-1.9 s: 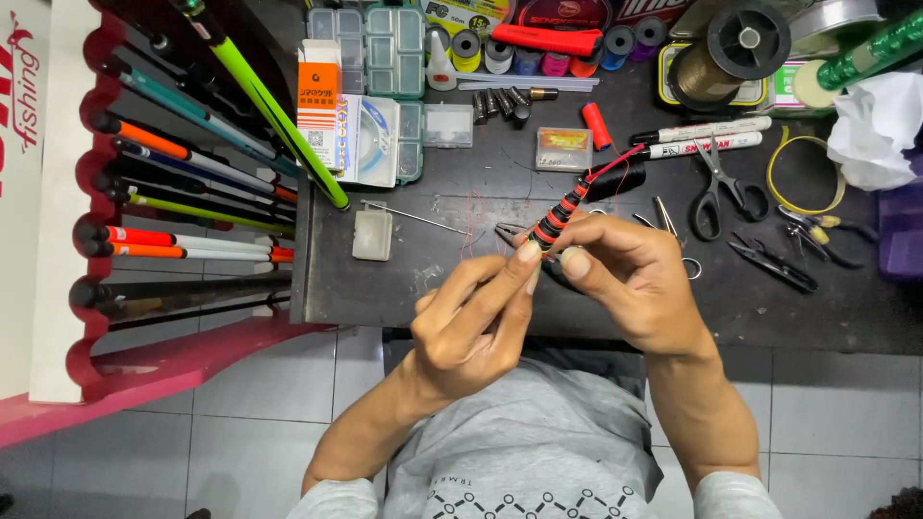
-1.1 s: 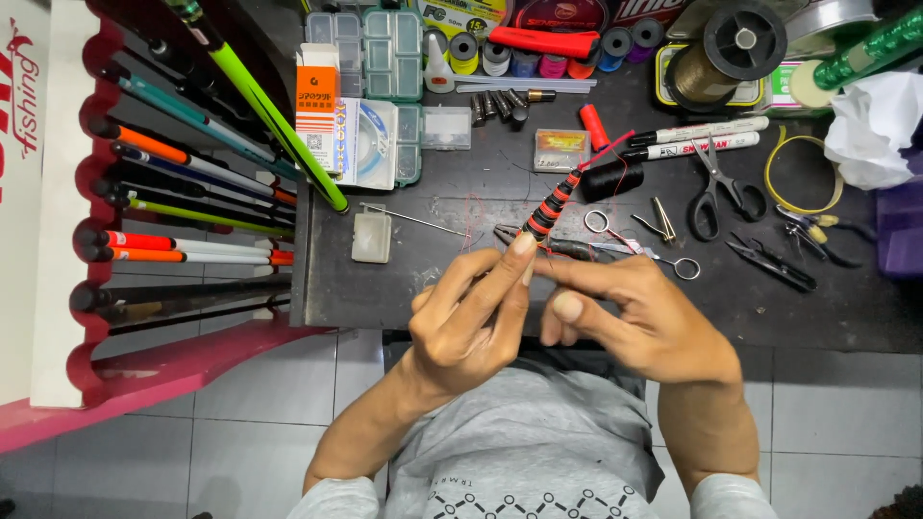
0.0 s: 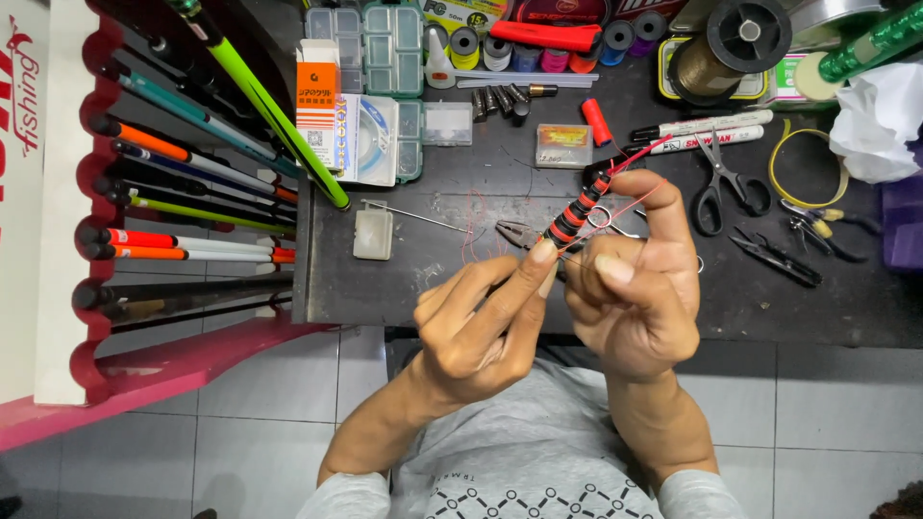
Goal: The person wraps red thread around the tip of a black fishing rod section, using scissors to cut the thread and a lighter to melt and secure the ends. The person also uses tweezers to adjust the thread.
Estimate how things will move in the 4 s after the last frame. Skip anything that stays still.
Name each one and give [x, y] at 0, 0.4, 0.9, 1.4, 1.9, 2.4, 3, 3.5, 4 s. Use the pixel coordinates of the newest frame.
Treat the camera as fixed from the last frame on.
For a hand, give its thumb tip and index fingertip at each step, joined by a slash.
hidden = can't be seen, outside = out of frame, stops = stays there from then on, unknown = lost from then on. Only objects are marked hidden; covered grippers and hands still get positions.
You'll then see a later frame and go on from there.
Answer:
black fishing rod section with red bands: [570, 222] [567, 233] [571, 243] [582, 240] [579, 236] [587, 224] [582, 220] [585, 235] [626, 283]
red wrapping thread: [620, 213] [621, 234] [619, 238] [639, 221] [634, 215] [637, 209] [704, 198] [678, 229] [632, 231]
left hand: [540, 264]/[554, 246] [536, 295]/[528, 259] [562, 327]/[533, 267] [569, 314]/[554, 275] [571, 305]/[550, 260] [557, 273]/[555, 246] [553, 264]/[556, 237] [552, 283]/[552, 253] [588, 317]/[597, 290]
right hand: [609, 261]/[633, 182] [667, 265]/[673, 152] [659, 260]/[656, 151] [642, 261]/[641, 157] [647, 254]/[650, 158] [645, 255]/[647, 163] [835, 351]/[630, 187] [721, 272]/[701, 192] [645, 166]/[636, 162]

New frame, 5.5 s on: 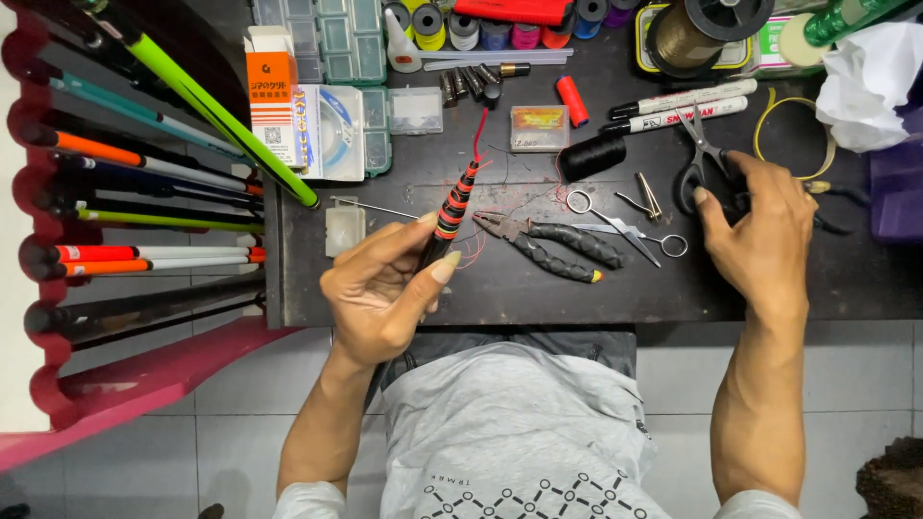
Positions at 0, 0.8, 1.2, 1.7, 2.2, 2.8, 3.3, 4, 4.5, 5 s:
black fishing rod section with red bands: [453, 213] [470, 241] [470, 241] [472, 244] [423, 210] [432, 202] [427, 202] [437, 203] [530, 242] [533, 219]
black-handled scissors: [707, 159] [569, 319] [527, 330] [515, 314] [682, 200] [630, 203] stops
red wrapping thread: [483, 216] [499, 246] [496, 244] [500, 239] [463, 157] [480, 148] [481, 211] [491, 196] hidden hidden
short red thread loop: [473, 248] [473, 248] [473, 248] [473, 248] [473, 248] [473, 248] [459, 256] [493, 269] [462, 179] [488, 325]
left hand: [449, 263]/[433, 220] [450, 291]/[457, 233] [448, 291]/[459, 233] [452, 293]/[463, 234] [421, 266]/[401, 215] [430, 253]/[407, 215] [421, 255]/[401, 219] [432, 256]/[409, 220] [499, 294]/[498, 269] [559, 312]/[495, 250]
right hand: [705, 195]/[731, 155] [613, 348]/[549, 305] [581, 349]/[509, 315] [562, 343]/[516, 301] [685, 224]/[708, 181] [486, 242]/[479, 238] [446, 191]/[451, 181] [545, 267]/[544, 242] [496, 182]/[504, 147] [551, 294]/[602, 302]

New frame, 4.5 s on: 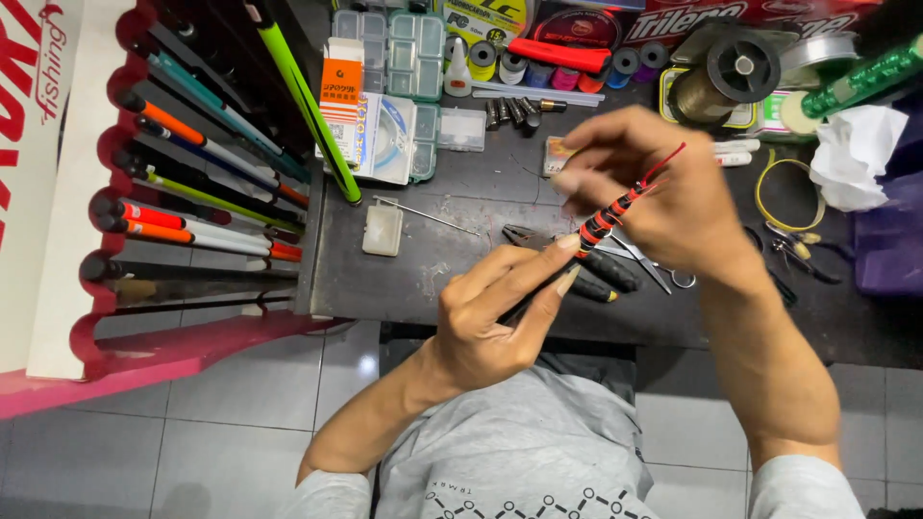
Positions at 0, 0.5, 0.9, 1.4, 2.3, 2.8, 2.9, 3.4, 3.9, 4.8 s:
black fishing rod section with red bands: [596, 228] [598, 210] [599, 212] [608, 212] [607, 201] [624, 202] [617, 209] [599, 204] [603, 200] [600, 209]
short red thread loop: [555, 161] [579, 276] [577, 272] [574, 280] [561, 234] [578, 221] [580, 216] [590, 217] [567, 198] hidden
left hand: [558, 275]/[568, 247] [608, 298]/[565, 231] [560, 256]/[572, 233] [576, 259]/[581, 233] [555, 250]/[583, 231] [577, 259]/[590, 239] [571, 259]/[589, 236] [571, 248]/[575, 217] [570, 241]/[576, 217] [572, 254]/[574, 224]
right hand: [558, 182]/[569, 153] [606, 278]/[655, 285] [602, 278]/[665, 284] [609, 282]/[653, 298] [599, 223]/[638, 260] [602, 226]/[635, 255] [613, 216]/[650, 246] [654, 275]/[607, 211] [615, 207]/[583, 191] [689, 235]/[665, 123]

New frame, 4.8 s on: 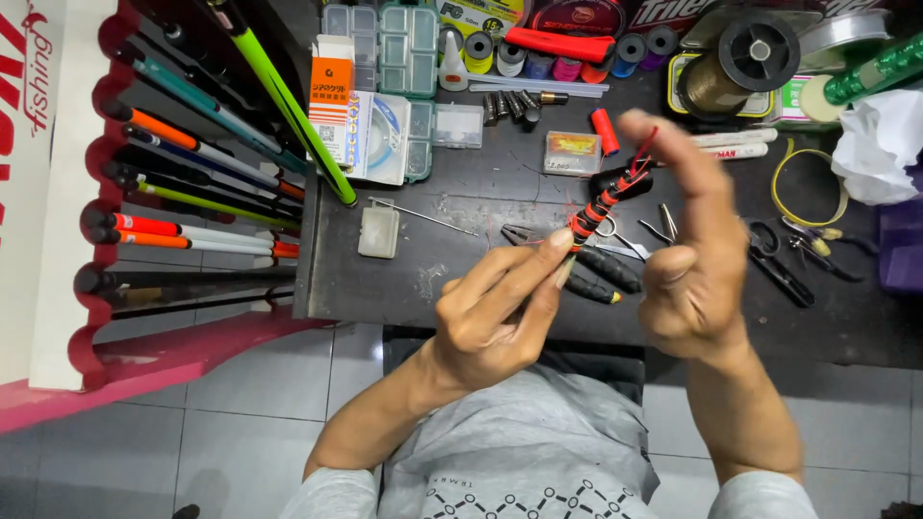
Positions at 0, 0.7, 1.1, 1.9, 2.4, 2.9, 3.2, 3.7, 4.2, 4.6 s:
black fishing rod section with red bands: [587, 221] [537, 199] [542, 214] [564, 244] [570, 257] [585, 265] [594, 272] [596, 278] [573, 269] [584, 283]
red wrapping thread: [635, 170] [626, 266] [664, 309] [656, 296] [652, 298] [643, 299] [635, 299] [627, 304] [642, 308] [646, 310]
short red thread loop: hidden hidden [528, 255] [527, 275] [521, 289] [530, 301] [543, 345] [540, 345] [529, 353] [524, 339]
left hand: [559, 266]/[559, 238] [519, 244]/[516, 219] [522, 259]/[516, 233] [537, 299]/[534, 247] [563, 316]/[522, 289] [573, 326]/[537, 297] [554, 301]/[577, 304] [583, 333]/[578, 301] [553, 320]/[529, 306] [570, 347]/[560, 304]
right hand: [675, 258]/[656, 127] [620, 348]/[612, 326] [709, 318]/[746, 358] [703, 293]/[731, 334] [693, 291]/[720, 331] [677, 294]/[709, 334] [664, 296]/[702, 339] [651, 302]/[687, 343] [675, 301]/[711, 348] [681, 309]/[716, 356]

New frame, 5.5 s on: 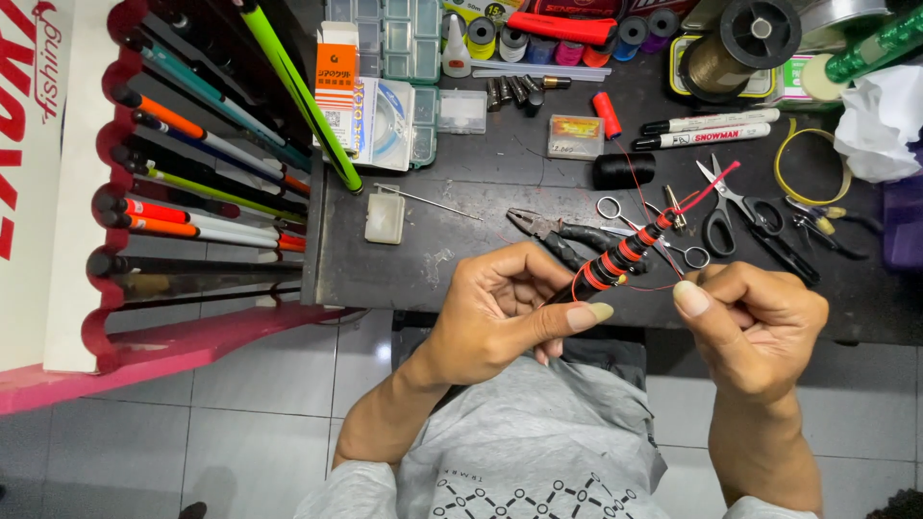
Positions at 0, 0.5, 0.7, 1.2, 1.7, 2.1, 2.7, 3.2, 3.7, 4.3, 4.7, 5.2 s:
black fishing rod section with red bands: [611, 265] [584, 242] [573, 228] [588, 237] [574, 234] [559, 231] [605, 207] [587, 157] [607, 122] [612, 138] [633, 152] [630, 108]
red wrapping thread: [652, 288] [651, 293] [652, 298] [645, 300] [632, 286] [627, 283] [647, 270] [667, 218] [679, 196] [670, 168] [692, 155] [597, 172]
short red thread loop: [575, 288] [536, 283] [529, 272] [527, 287] [502, 297] [488, 304] [525, 269] [542, 192] [558, 161] [546, 179] [546, 199] [557, 176]
left hand: [592, 319]/[570, 296] [580, 288]/[546, 269] [579, 264]/[542, 251] [584, 280]/[563, 250] [552, 278]/[539, 250] [540, 273]/[537, 258] [576, 273]/[573, 230] [595, 215]/[560, 152] [593, 180]/[585, 145] [597, 190]/[597, 109] [603, 208]/[606, 138] [606, 170]/[600, 112]
right hand: [682, 290]/[716, 332] [681, 297]/[720, 342] [674, 314]/[714, 356] [680, 292]/[715, 335] [662, 292]/[702, 339] [655, 287]/[697, 335] [679, 255]/[729, 307] [711, 206]/[761, 259] [720, 180]/[767, 233] [704, 174]/[731, 225] [748, 102]/[726, 135] [603, 226]/[589, 218]

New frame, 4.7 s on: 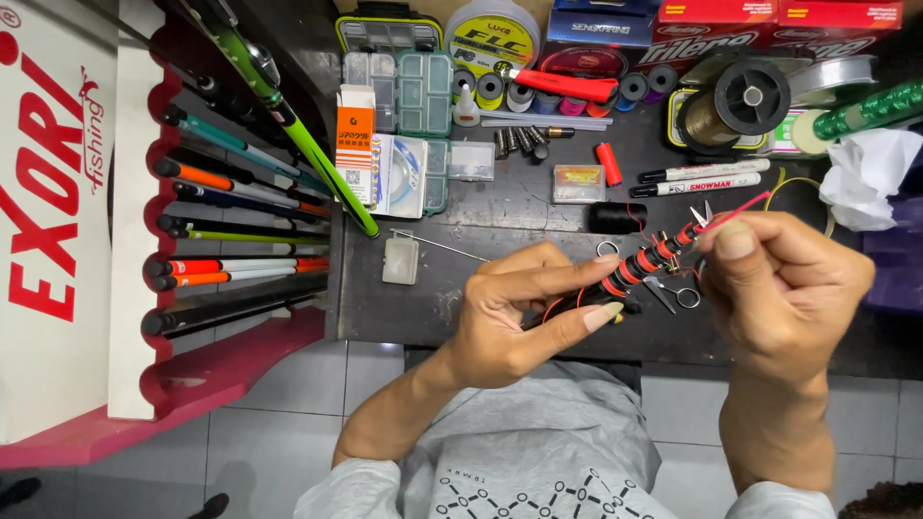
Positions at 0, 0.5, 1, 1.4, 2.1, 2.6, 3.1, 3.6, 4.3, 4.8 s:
black fishing rod section with red bands: [629, 272] [627, 239] [623, 239] [626, 246] [609, 228] [613, 212] [622, 207] [615, 204] [601, 221] [610, 234]
red wrapping thread: [681, 259] [598, 296] [659, 285] [659, 282] [670, 273] [667, 268] [668, 271] [654, 284] [665, 278] [664, 272]
short red thread loop: [554, 306] [564, 289] [574, 271] [563, 283] [573, 253] [542, 263] hidden hidden [554, 258] [547, 275]
left hand: [602, 314]/[606, 262] [606, 282]/[601, 247] [593, 278]/[593, 212] [619, 297]/[612, 233] [594, 272]/[572, 262] [598, 249]/[580, 205] [596, 242]/[598, 217] [592, 245]/[592, 221] [598, 276]/[557, 244] [605, 285]/[565, 258]
right hand: [728, 226]/[711, 243] [602, 345]/[590, 335] [707, 290]/[698, 277] [705, 284]/[693, 275] [728, 266]/[714, 263] [725, 260]/[709, 258] [720, 263]/[707, 261] [707, 277]/[695, 279] [728, 266]/[712, 268] [714, 269]/[706, 263]

